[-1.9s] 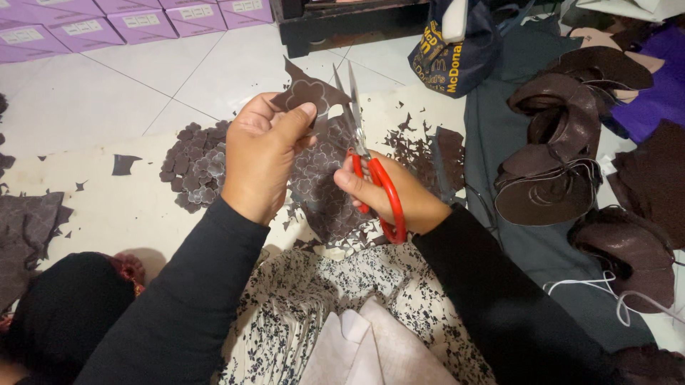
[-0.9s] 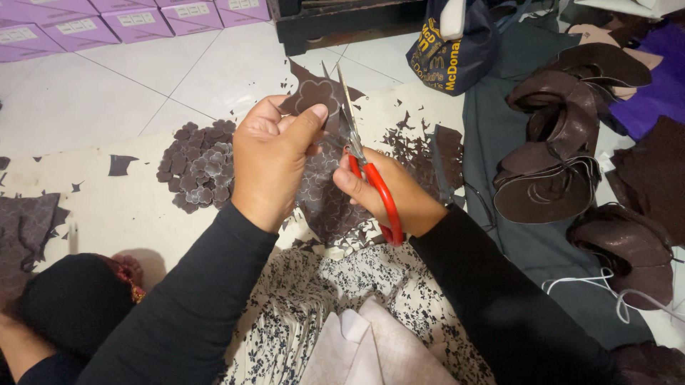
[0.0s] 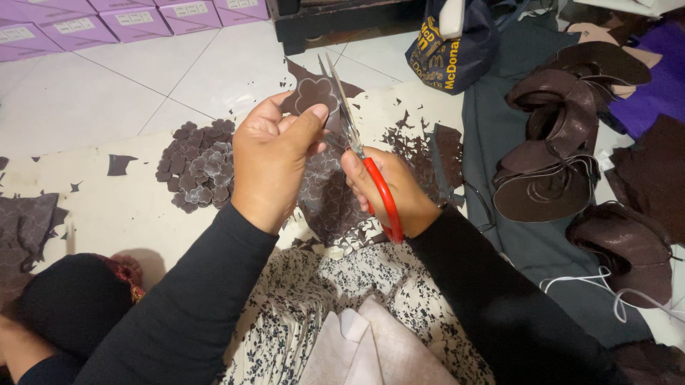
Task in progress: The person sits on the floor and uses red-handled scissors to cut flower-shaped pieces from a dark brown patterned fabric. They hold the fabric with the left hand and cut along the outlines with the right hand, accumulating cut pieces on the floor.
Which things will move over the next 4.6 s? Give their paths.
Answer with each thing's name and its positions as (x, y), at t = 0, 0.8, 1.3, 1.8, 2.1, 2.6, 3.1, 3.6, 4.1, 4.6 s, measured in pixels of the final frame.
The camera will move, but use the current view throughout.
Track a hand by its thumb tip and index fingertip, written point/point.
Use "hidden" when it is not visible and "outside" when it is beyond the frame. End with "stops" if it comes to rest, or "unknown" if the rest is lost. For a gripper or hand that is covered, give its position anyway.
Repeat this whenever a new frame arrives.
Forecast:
small brown fabric piece with flower outline: (316, 94) (304, 100) (303, 100) (301, 102) (300, 103) (311, 106) (309, 107) (317, 109) (314, 107) (304, 109)
left hand: (319, 110)/(315, 95) (308, 114)/(296, 89) (309, 111)/(293, 88) (308, 113)/(291, 87) (306, 113)/(289, 87) (319, 117)/(305, 103) (317, 117)/(301, 105) (320, 116)/(307, 111) (319, 114)/(306, 112) (306, 113)/(296, 108)
right hand: (346, 155)/(354, 184) (346, 165)/(364, 191) (348, 170)/(352, 174) (349, 167)/(370, 195) (348, 170)/(369, 198) (353, 170)/(352, 193) (348, 170)/(356, 192) (348, 165)/(354, 191) (345, 164)/(356, 194) (339, 166)/(366, 196)

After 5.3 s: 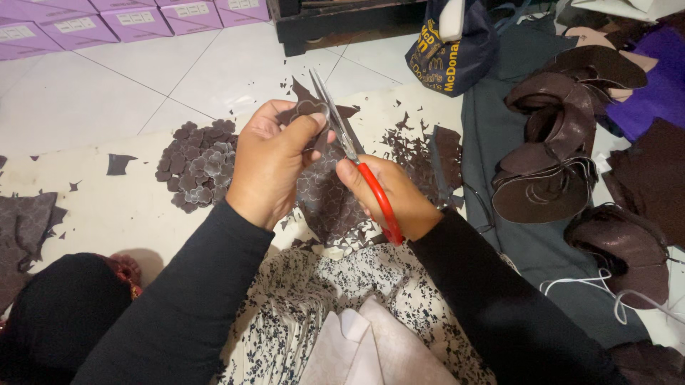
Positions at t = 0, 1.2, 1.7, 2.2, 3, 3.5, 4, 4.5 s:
left hand: (316, 115)/(306, 109) (314, 116)/(310, 99) (314, 112)/(307, 98) (316, 112)/(311, 100) (304, 111)/(292, 103) (311, 122)/(294, 98) (306, 122)/(285, 95) (312, 120)/(306, 119)
right hand: (343, 165)/(357, 194) (346, 167)/(348, 191) (342, 172)/(353, 194) (343, 164)/(355, 195) (347, 170)/(369, 199) (343, 178)/(362, 195) stops

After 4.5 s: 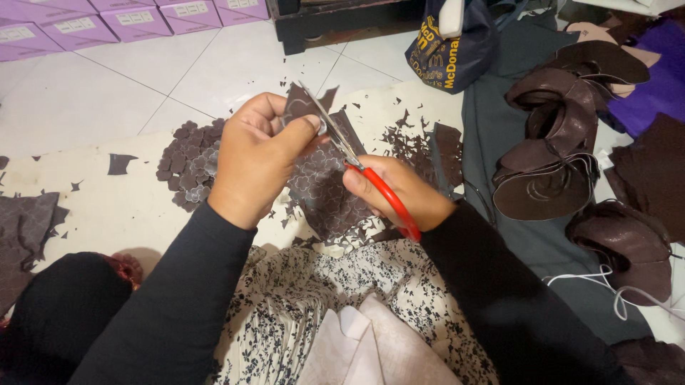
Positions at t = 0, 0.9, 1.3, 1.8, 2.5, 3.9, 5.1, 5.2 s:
red-handled scissors: (354, 160) (356, 155) (356, 155) (353, 156) (355, 156) (353, 159) (409, 119) (404, 119)
small brown fabric piece with flower outline: (304, 110) (312, 110) (315, 111) (309, 110) (309, 111) (301, 117) (340, 133) (337, 129)
left hand: (311, 118)/(305, 117) (320, 119)/(317, 122) (324, 117)/(321, 122) (316, 110)/(321, 119) (315, 115)/(319, 114) (311, 118)/(314, 121) (346, 149)/(349, 145) (340, 144)/(348, 137)
right hand: (347, 177)/(365, 197) (349, 164)/(359, 193) (344, 163)/(361, 192) (337, 166)/(364, 193) (345, 163)/(361, 193) (343, 168)/(366, 196) (365, 149)/(360, 139) (359, 147)/(359, 151)

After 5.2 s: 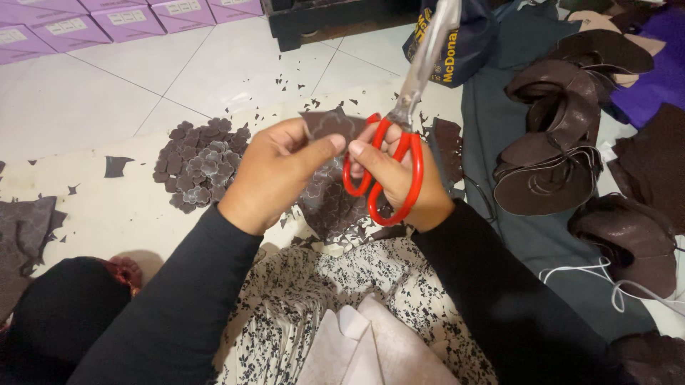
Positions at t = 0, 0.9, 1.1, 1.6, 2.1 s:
red-handled scissors: (400, 117) (344, 155) stops
small brown fabric piece with flower outline: (332, 128) (300, 96) (301, 96) (294, 98) (294, 105)
left hand: (335, 143)/(344, 137) (307, 109)/(310, 108) (309, 109)/(312, 106) (301, 109)/(305, 103) (306, 111)/(313, 103)
right hand: (355, 146)/(355, 151) (336, 161)/(339, 192) (337, 161)/(338, 195) (335, 168)/(344, 195) (333, 172)/(339, 196)

